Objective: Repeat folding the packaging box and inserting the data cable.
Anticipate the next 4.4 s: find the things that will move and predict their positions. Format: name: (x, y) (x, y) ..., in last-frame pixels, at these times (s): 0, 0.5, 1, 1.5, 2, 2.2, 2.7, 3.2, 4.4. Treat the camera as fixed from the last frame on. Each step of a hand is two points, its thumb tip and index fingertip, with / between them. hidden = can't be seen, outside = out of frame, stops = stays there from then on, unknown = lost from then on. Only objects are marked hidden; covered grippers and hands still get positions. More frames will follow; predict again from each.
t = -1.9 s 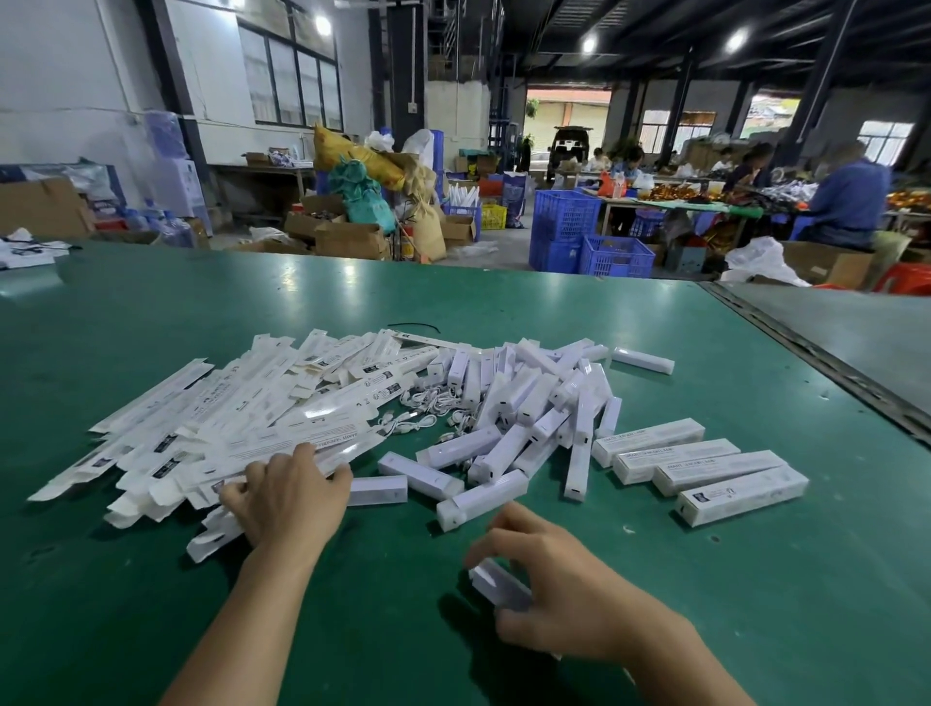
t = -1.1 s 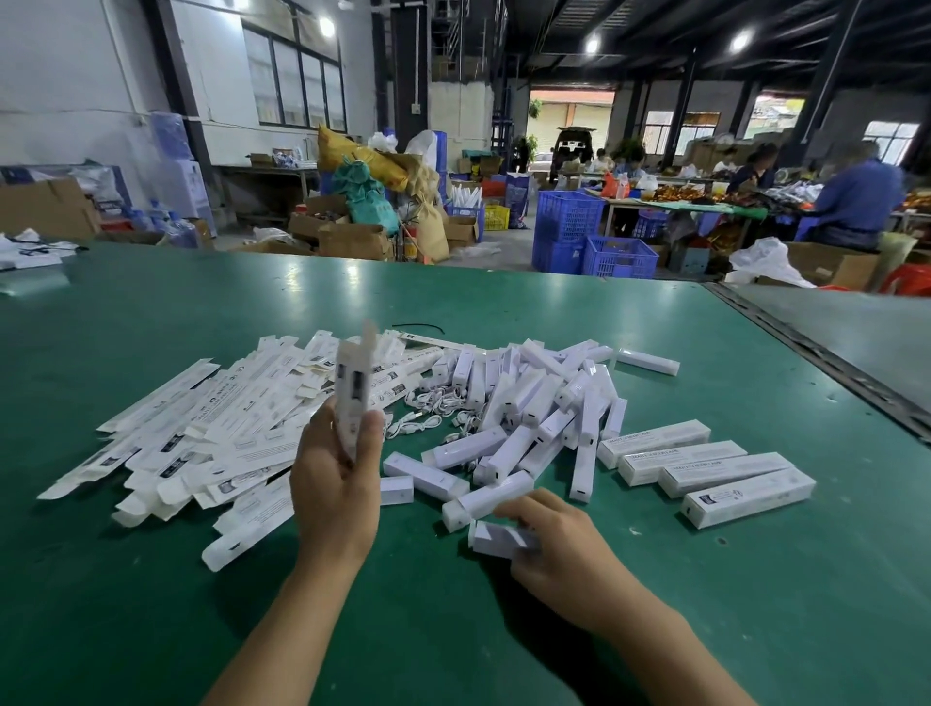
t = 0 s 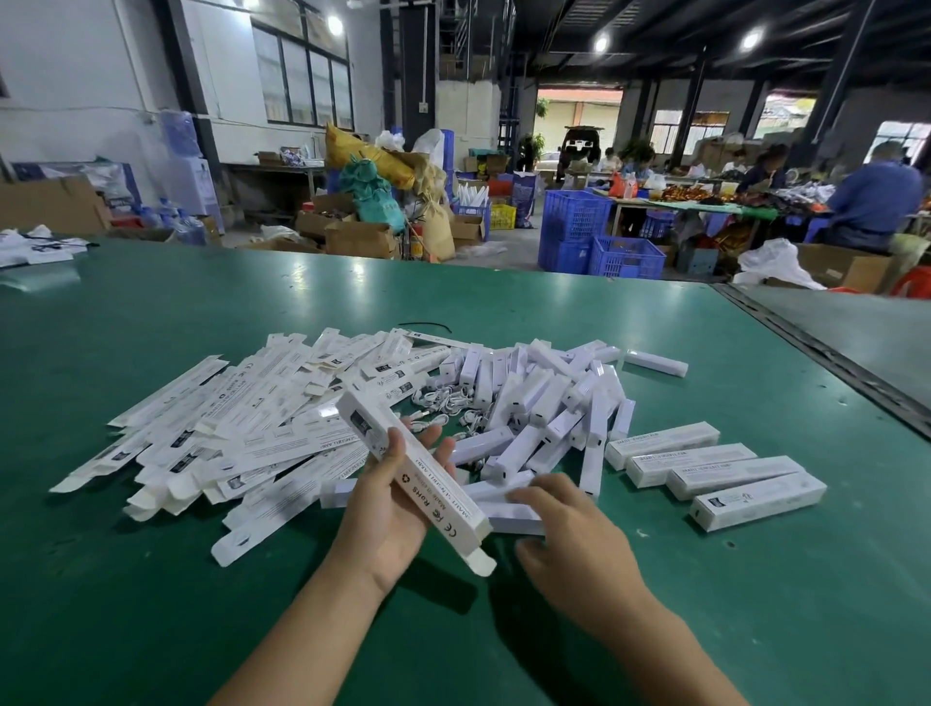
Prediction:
white printed packaging box: (416, 476) (401, 473) (425, 448) (462, 443) (487, 438) (484, 444) (488, 452) (478, 444) (479, 445)
white light bar: (516, 520) (596, 417) (707, 370) stops
left hand: (399, 430)/(415, 419) (379, 425)/(404, 430) (403, 434)/(406, 432) (493, 489)/(474, 422) (485, 492)/(466, 428) (483, 495)/(482, 450) (501, 504)/(496, 459) (481, 491)/(486, 452) (502, 503)/(500, 483)
right hand: (521, 532)/(500, 492) (600, 433)/(598, 436) (509, 468)/(496, 455) (492, 495)/(506, 471) (509, 499)/(503, 497) (503, 502)/(507, 492) (498, 508)/(518, 516) (486, 519)/(488, 502) (492, 513)/(501, 499)

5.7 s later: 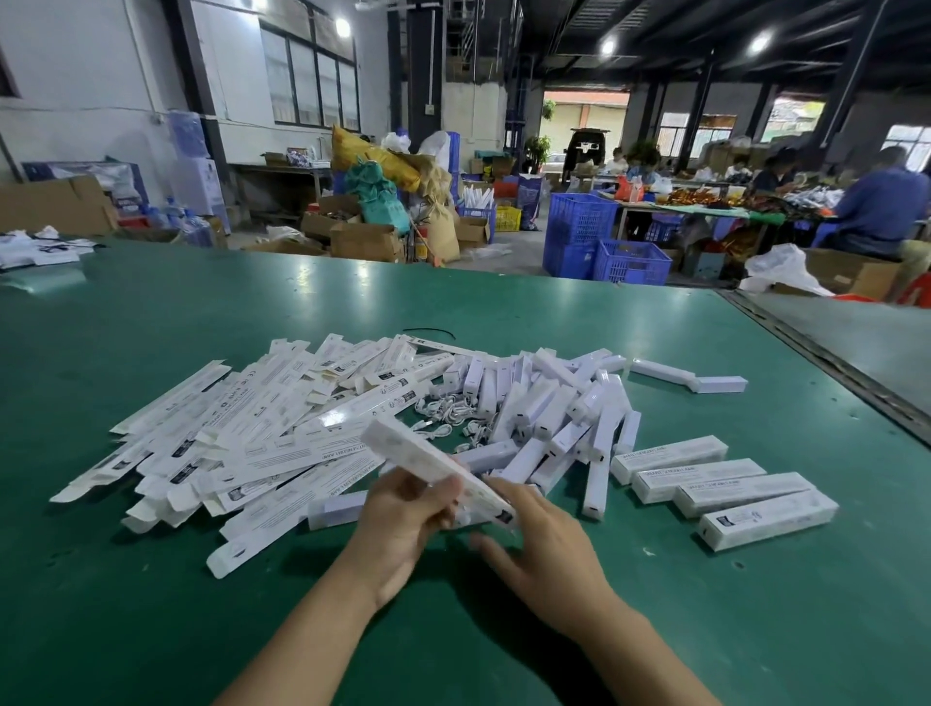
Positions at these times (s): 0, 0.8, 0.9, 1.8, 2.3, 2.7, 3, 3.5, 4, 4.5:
white printed packaging box: (436, 469) (391, 443) (390, 445) (403, 456) (407, 457) (421, 463) (427, 464) (423, 455) (351, 444) (413, 451)
white light bar: (477, 512) (507, 502) (517, 505) (534, 483) (541, 474) (527, 479) (519, 482) hidden hidden hidden
left hand: (466, 483)/(461, 473) (394, 438)/(398, 436) (397, 438)/(401, 434) (428, 454)/(421, 449) (427, 456)/(423, 451) (442, 462)/(439, 457) (446, 464)/(443, 461) (445, 454)/(440, 451) (369, 427)/(348, 420) (427, 437)/(431, 432)
right hand: (473, 537)/(479, 475) (502, 500)/(496, 495) (514, 500)/(504, 490) (546, 490)/(567, 466) (555, 480)/(580, 451) (535, 487)/(562, 462) (536, 479)/(553, 452) (546, 451)/(526, 438) (448, 430)/(446, 437) (465, 453)/(469, 425)

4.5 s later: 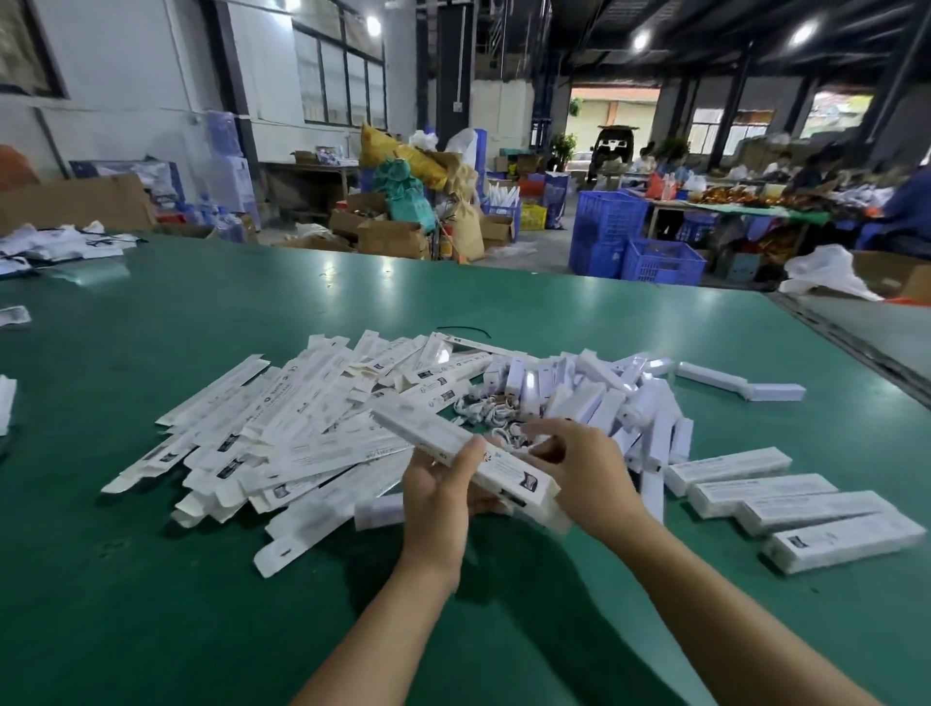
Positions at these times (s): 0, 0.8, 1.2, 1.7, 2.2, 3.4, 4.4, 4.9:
white printed packaging box: (465, 454) (523, 523) (520, 514) (448, 454) (466, 456) (499, 465) (513, 443) (531, 460)
coiled white data cable: (527, 448) (560, 526) (559, 510) (579, 495) (566, 492) hidden hidden hidden
left hand: (481, 440)/(483, 434) (536, 483)/(559, 496) (520, 479)/(545, 483) (459, 443)/(456, 436) (484, 452)/(479, 445) (501, 462)/(439, 414) (550, 501)/(540, 454) (542, 490)/(556, 466)
right hand: (516, 457)/(520, 427) (561, 531)/(560, 534) (569, 521)/(558, 510) (587, 503)/(591, 474) (565, 502)/(571, 491) (556, 513)/(555, 510) (562, 539)/(564, 496) (552, 521)/(556, 498)

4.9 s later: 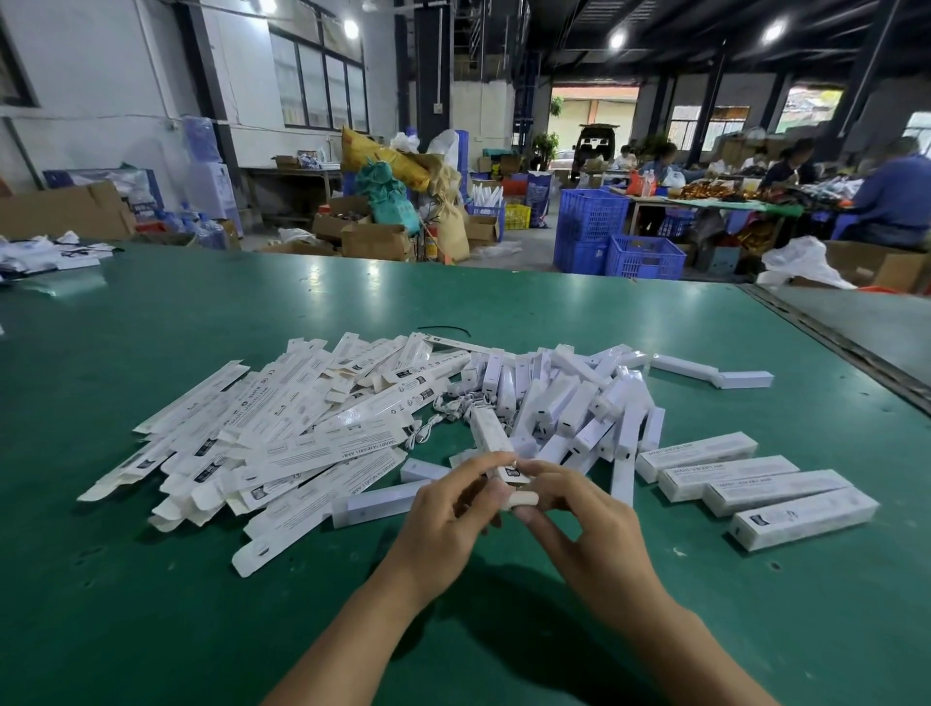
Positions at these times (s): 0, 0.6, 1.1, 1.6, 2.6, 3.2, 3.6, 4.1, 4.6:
white printed packaging box: (496, 451) (491, 445) (502, 449) (514, 440) (514, 453) (581, 463) (754, 468) (849, 523) (855, 526)
left hand: (506, 479)/(521, 456) (503, 486)/(519, 453) (509, 492)/(530, 465) (482, 462)/(509, 453) (424, 444)/(477, 451) (491, 479)/(525, 479) (508, 500)/(521, 497) (507, 506)/(518, 501) (492, 491)/(503, 496)
right hand: (517, 509)/(520, 486) (523, 507)/(519, 487) (521, 512)/(532, 504) (557, 466)/(571, 433) (611, 452)/(603, 451) (552, 468)/(525, 465) (724, 453)/(753, 466) (728, 494)/(774, 513) (601, 484)/(601, 481)

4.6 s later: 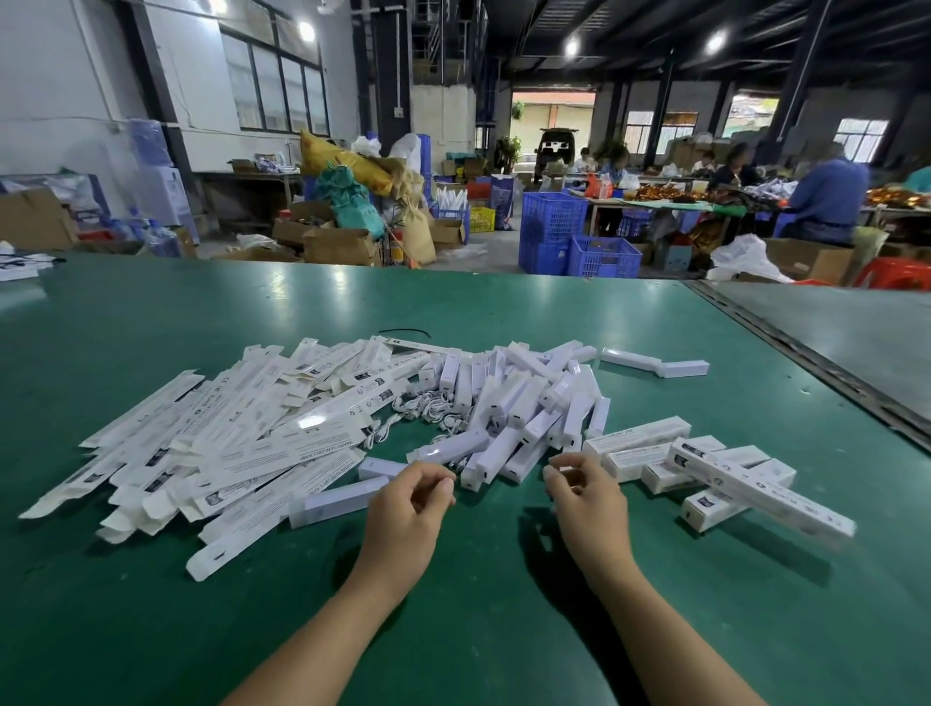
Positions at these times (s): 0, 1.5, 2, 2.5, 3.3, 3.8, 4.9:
white printed packaging box: (282, 456) (419, 340) (476, 459) (483, 482) (491, 435) (485, 430) (505, 447)
left hand: (445, 482)/(455, 487) (433, 356)/(386, 322) (437, 408)/(421, 405) (447, 437)/(438, 422) (508, 476)/(463, 411) (531, 497)/(509, 434) (530, 488)/(525, 468)
right hand: (548, 470)/(547, 467) (529, 492)/(526, 496) (519, 480)/(507, 493) (510, 516)/(504, 505) (544, 499)/(514, 467) (526, 493)/(533, 479) (515, 524)/(515, 490)

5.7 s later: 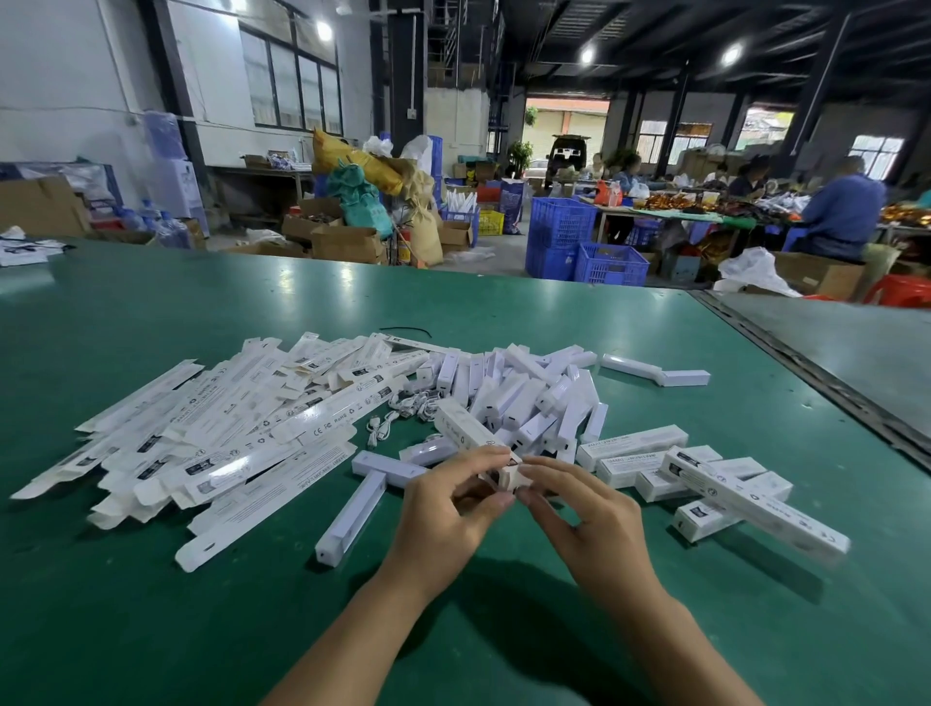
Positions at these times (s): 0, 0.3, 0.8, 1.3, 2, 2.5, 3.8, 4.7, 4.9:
white printed packaging box: (477, 441) (469, 438) (477, 435) (514, 464) (477, 470) (422, 452) (405, 442) (425, 445) (455, 462)
white light bar: (566, 454) (566, 454) (566, 454) (566, 454) (566, 454) (566, 483) (519, 507) (528, 513) (545, 519)
left hand: (508, 494)/(513, 454) (510, 496)/(514, 454) (520, 497)/(523, 469) (502, 477)/(492, 469) (501, 474)/(502, 463) (425, 429)/(424, 439) (423, 428)/(420, 430) (446, 437)/(441, 440) (481, 456)/(473, 451)
right hand: (528, 490)/(525, 470) (531, 489)/(525, 475) (527, 497)/(528, 493) (549, 494)/(550, 438) (543, 477)/(532, 505) (533, 490)/(544, 493) (525, 508)/(505, 482) (520, 505)/(511, 491) (534, 481)/(544, 464)

